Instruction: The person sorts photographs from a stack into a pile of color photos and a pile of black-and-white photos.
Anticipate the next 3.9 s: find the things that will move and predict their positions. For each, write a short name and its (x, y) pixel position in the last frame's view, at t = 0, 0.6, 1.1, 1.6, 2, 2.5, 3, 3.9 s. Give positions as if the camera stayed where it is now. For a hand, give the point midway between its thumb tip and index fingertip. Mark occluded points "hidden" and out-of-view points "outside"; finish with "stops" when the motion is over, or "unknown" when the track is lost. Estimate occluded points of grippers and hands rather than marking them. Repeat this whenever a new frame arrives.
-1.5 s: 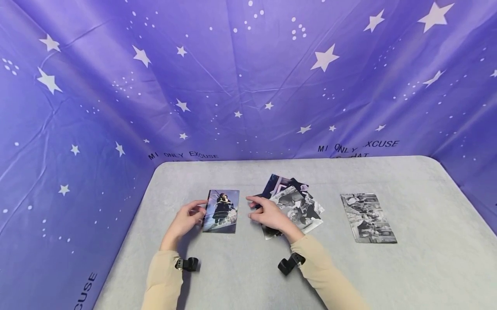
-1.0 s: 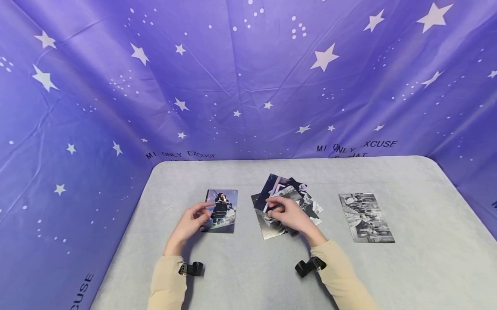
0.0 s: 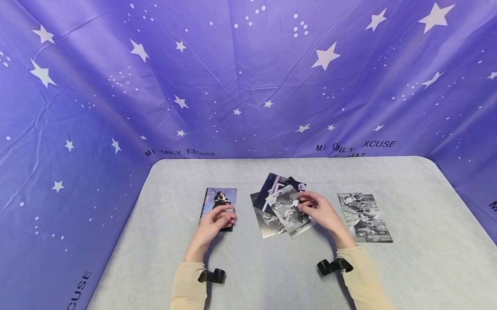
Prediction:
black-and-white photo of several people: (292, 211) (292, 211) (291, 212) (289, 215) (292, 215) (297, 214) (302, 213) (321, 213)
left hand: (235, 214) (259, 218) (273, 218) (271, 218) (274, 217) (282, 213) (288, 211) (308, 211)
right hand: (303, 201) (310, 202) (310, 205) (308, 210) (309, 212) (316, 210) (320, 210) (340, 210)

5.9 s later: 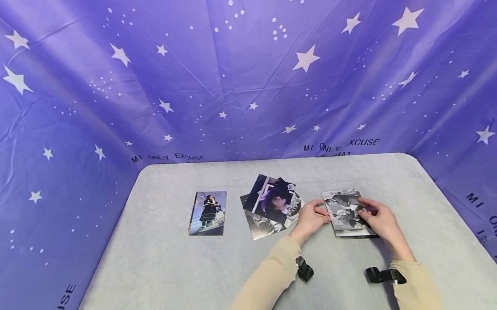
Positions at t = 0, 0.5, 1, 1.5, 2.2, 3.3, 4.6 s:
purple color portrait photo: (275, 201) (275, 201) (275, 201) (275, 201) (275, 201) (272, 200) (264, 204)
left hand: (333, 212) (337, 214) (326, 214) (303, 211) (268, 201) (258, 194) (252, 206)
right hand: (365, 207) (367, 209) (368, 205) (359, 203) (328, 201) (294, 204) (284, 204)

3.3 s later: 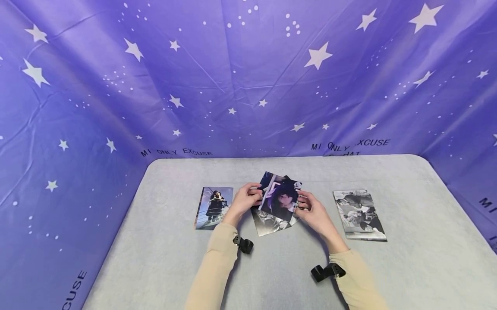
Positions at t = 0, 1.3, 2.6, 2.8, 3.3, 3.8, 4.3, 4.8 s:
purple color portrait photo: (280, 198) (271, 202) (239, 209) (232, 211) (219, 210) (214, 208) stops
left hand: (264, 192) (258, 203) (226, 210) (220, 211) (206, 211) (201, 209) stops
right hand: (301, 202) (290, 202) (258, 209) (249, 210) (234, 210) (230, 208) (230, 208) (235, 206)

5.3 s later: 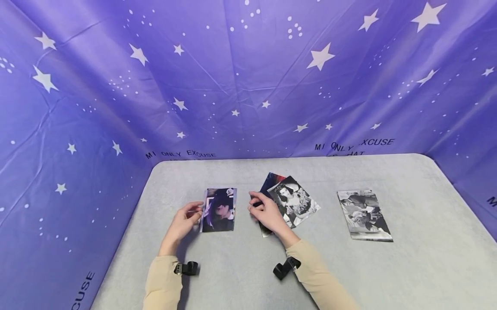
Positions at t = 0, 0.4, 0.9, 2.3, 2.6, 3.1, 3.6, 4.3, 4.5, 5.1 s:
black-and-white portrait photo of a woman: (294, 201) (294, 201) (294, 201) (291, 202) (291, 202) (290, 200) (294, 202) (304, 205) (307, 206) (320, 207)
left hand: (204, 210) (211, 210) (221, 211) (276, 208) (278, 206) (277, 204) (278, 203) (290, 206) (293, 206) (305, 205)
right hand: (252, 202) (264, 200) (278, 198) (310, 193) (310, 192) (310, 196) (312, 199) (320, 203) (323, 204) (338, 205)

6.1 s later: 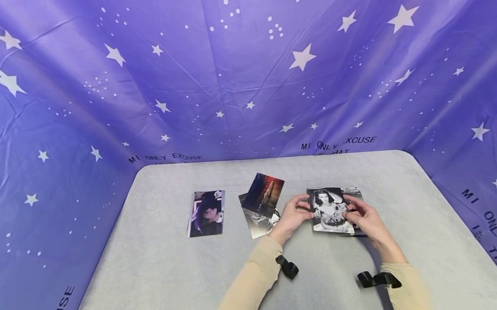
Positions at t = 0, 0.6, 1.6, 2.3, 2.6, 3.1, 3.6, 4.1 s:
black-and-white portrait photo of a woman: (330, 209) (344, 210) (348, 212) stops
left hand: (316, 208) (331, 210) (336, 213) (315, 213) (301, 211) (274, 206) (251, 197) (245, 189)
right hand: (347, 205) (363, 207) (370, 210) (359, 206) (346, 208) (325, 207) (302, 205) (290, 201)

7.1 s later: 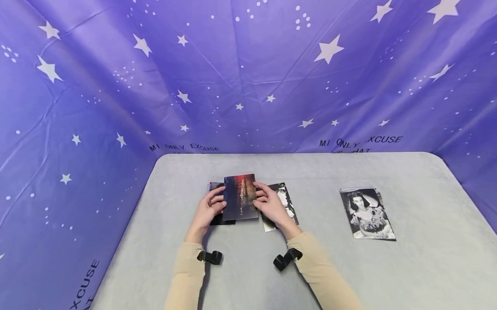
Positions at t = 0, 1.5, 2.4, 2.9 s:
red and dark blue color photo: (240, 197) (222, 203) stops
left hand: (228, 196) (209, 203) (219, 203) (233, 205)
right hand: (257, 193) (238, 201) (259, 196) (277, 195)

